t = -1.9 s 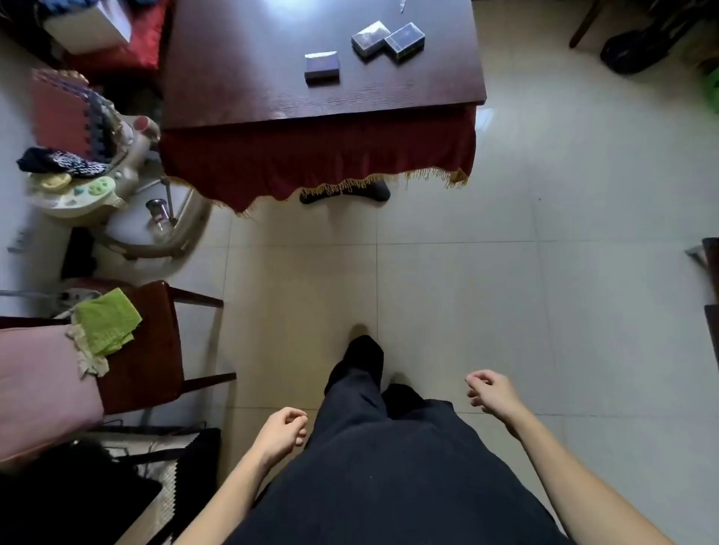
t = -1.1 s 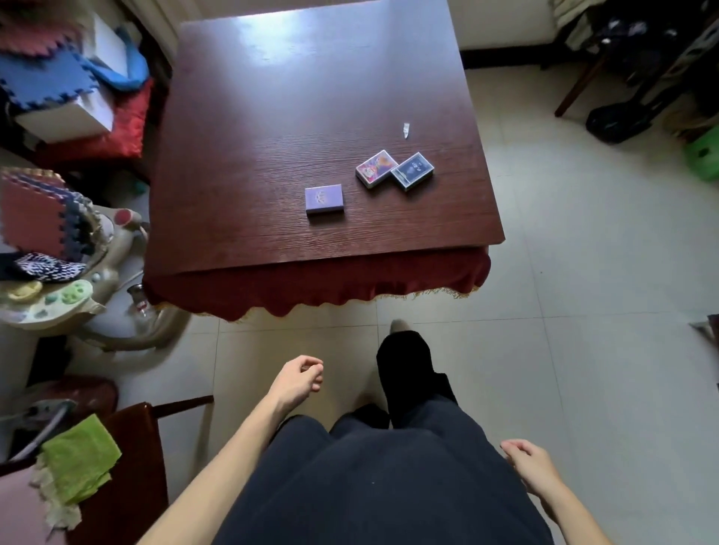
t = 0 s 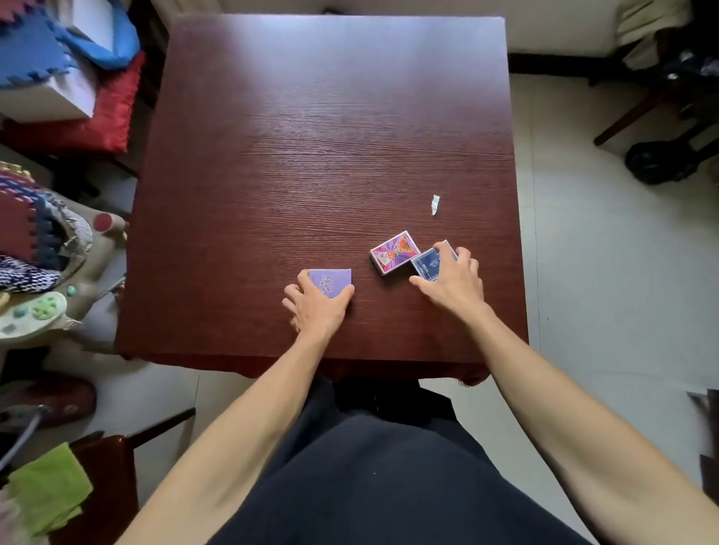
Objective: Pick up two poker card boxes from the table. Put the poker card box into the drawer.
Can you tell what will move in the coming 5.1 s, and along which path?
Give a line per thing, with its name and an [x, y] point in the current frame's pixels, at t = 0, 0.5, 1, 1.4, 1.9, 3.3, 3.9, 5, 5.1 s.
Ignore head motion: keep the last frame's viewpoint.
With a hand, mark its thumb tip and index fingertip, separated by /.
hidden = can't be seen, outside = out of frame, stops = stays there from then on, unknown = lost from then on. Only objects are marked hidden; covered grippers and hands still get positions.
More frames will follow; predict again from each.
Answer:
purple poker card box: [329, 282] [329, 284] [329, 359] [354, 382] [451, 442] outside outside outside outside
dark blue poker card box: [433, 262] [432, 262] [439, 369] [461, 436] outside outside outside outside outside
left hand: [354, 288]/[311, 277] [354, 293]/[322, 272] [340, 374]/[329, 354] [362, 394]/[372, 388] [480, 470]/[447, 464] outside outside outside outside
right hand: [412, 281]/[435, 253] [418, 279]/[431, 252] [438, 361]/[434, 358] [475, 434]/[452, 434] outside outside outside outside outside

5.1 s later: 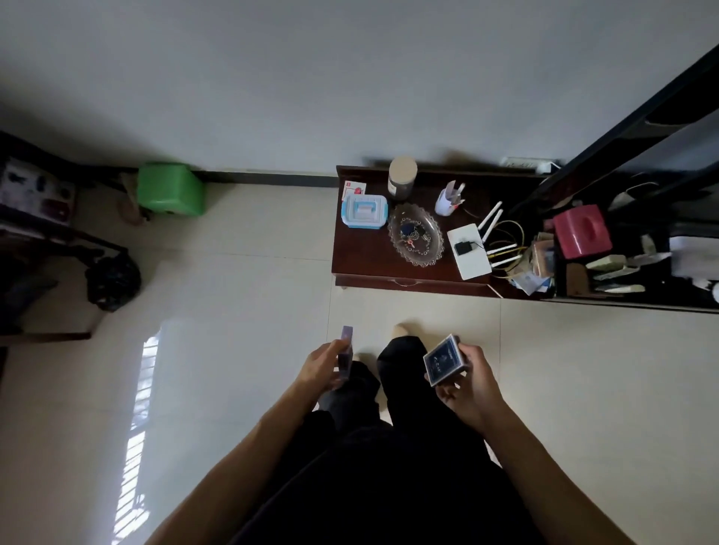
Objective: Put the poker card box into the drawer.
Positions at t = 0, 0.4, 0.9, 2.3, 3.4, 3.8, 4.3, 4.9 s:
purple poker card box: [346, 351] [348, 284] [348, 262] stops
dark blue poker card box: [445, 360] [401, 287] [378, 255] stops
dark wooden drawer: [406, 282] [406, 282] hidden [408, 289] [406, 294] [406, 294] [404, 317] [401, 340]
left hand: [348, 344]/[352, 358] [362, 287]/[346, 275] [351, 274]/[344, 249] [372, 283]/[370, 285] [375, 285]/[373, 286] [374, 286]/[373, 286] [372, 308]/[372, 310] [371, 331]/[371, 333]
right hand: [452, 351]/[436, 359] [394, 280]/[404, 275] [377, 267]/[378, 254] [400, 297]/[404, 284] [432, 289]/[428, 297] [439, 292]/[434, 299] [439, 315]/[434, 322] [437, 338]/[432, 346]

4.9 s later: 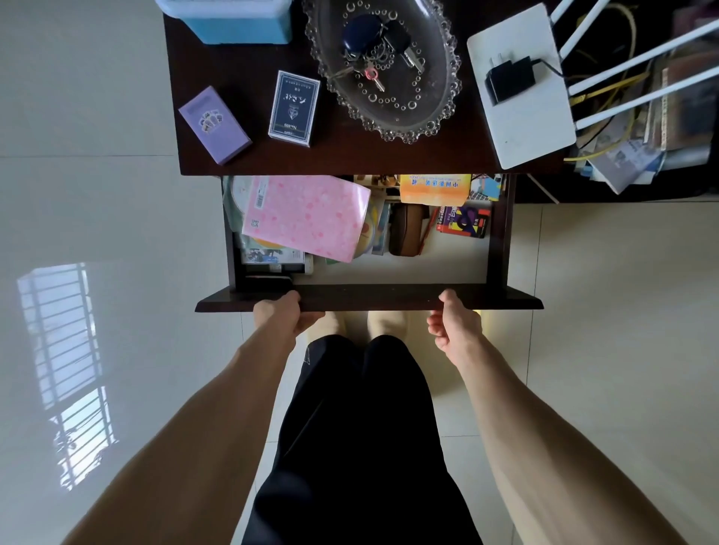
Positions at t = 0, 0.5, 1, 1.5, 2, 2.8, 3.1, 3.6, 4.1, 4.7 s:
purple poker card box: [215, 125] [215, 125] [215, 125] [215, 124] [248, 214] [363, 279] [364, 277] [366, 278] [383, 294] [394, 273]
dark blue poker card box: [293, 108] [293, 108] [293, 108] [286, 111] [332, 186] [461, 256] [463, 249] stops
left hand: [297, 303]/[300, 306] [298, 306]/[299, 320] [227, 169]/[187, 134] [222, 167]/[176, 100] [266, 248]/[222, 206] [376, 304]/[340, 270] [376, 304]/[341, 266] [379, 304]/[343, 263] [383, 330]/[367, 268] [369, 316]/[353, 256]
right hand: [441, 299]/[430, 319] [429, 309]/[420, 336] [287, 155]/[299, 123] [285, 143]/[278, 70] [309, 210]/[344, 188] [442, 257]/[468, 262] [442, 250]/[466, 253] [447, 252]/[472, 247] [385, 329]/[375, 257] [379, 298]/[403, 252]

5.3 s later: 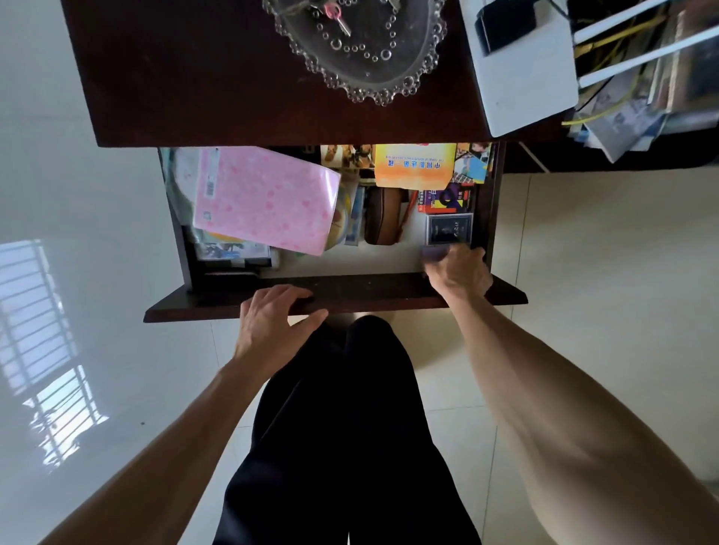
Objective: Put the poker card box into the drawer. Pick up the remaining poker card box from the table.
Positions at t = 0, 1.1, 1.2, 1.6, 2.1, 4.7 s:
left hand: [323, 310]/[310, 294] [242, 398]/[238, 370] outside/[147, 489] unknown
right hand: [428, 253]/[450, 259] [471, 347]/[466, 349] [560, 454]/[532, 432] unknown

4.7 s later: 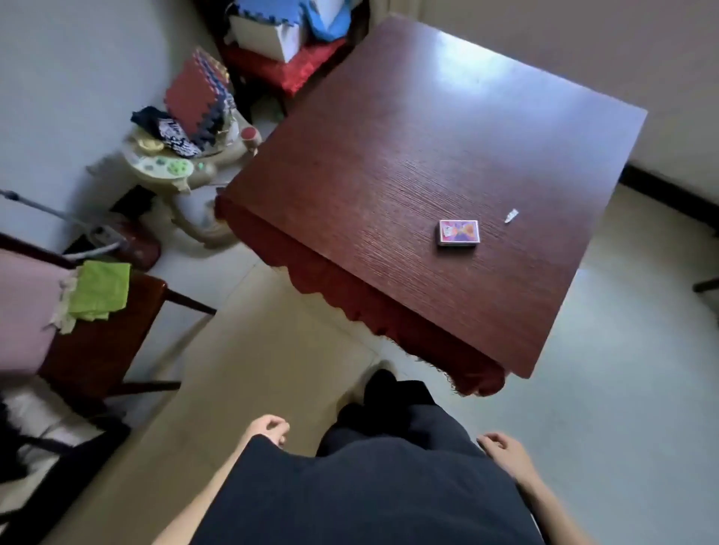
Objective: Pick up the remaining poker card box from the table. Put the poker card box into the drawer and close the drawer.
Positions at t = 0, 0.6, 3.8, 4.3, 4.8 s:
colorful pink poker card box: [458, 233] [458, 233] outside outside outside
left hand: [286, 431]/[286, 432] [339, 307]/[339, 309] outside outside outside
right hand: [480, 452]/[476, 456] [459, 356]/[453, 358] outside outside outside

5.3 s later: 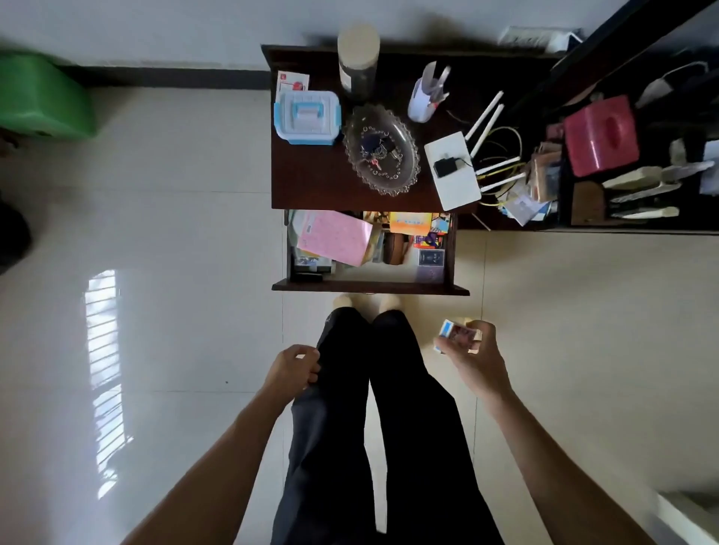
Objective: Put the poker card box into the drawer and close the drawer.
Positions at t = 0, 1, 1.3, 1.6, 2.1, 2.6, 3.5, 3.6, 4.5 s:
colorful pink poker card box: [456, 336] [423, 272] [423, 270] [423, 270] hidden hidden [429, 273] stops
dark wooden drawer: [371, 282] [371, 282] [371, 282] [371, 282] [371, 282] [371, 282] [370, 283] [370, 283] [372, 236]
left hand: [315, 355]/[318, 358] [335, 282]/[336, 289] [336, 283]/[334, 289] [336, 283]/[336, 289] [336, 282]/[337, 290] [335, 283]/[336, 293] [331, 289]/[313, 292] [331, 289]/[314, 293] [332, 239]/[317, 240]
right hand: [439, 338]/[463, 329] [410, 280]/[430, 269] [418, 279]/[433, 268] [421, 279]/[434, 261] [418, 276]/[418, 260] [417, 274]/[421, 275] [419, 292]/[426, 295] [419, 292]/[423, 295] [423, 243]/[425, 243]

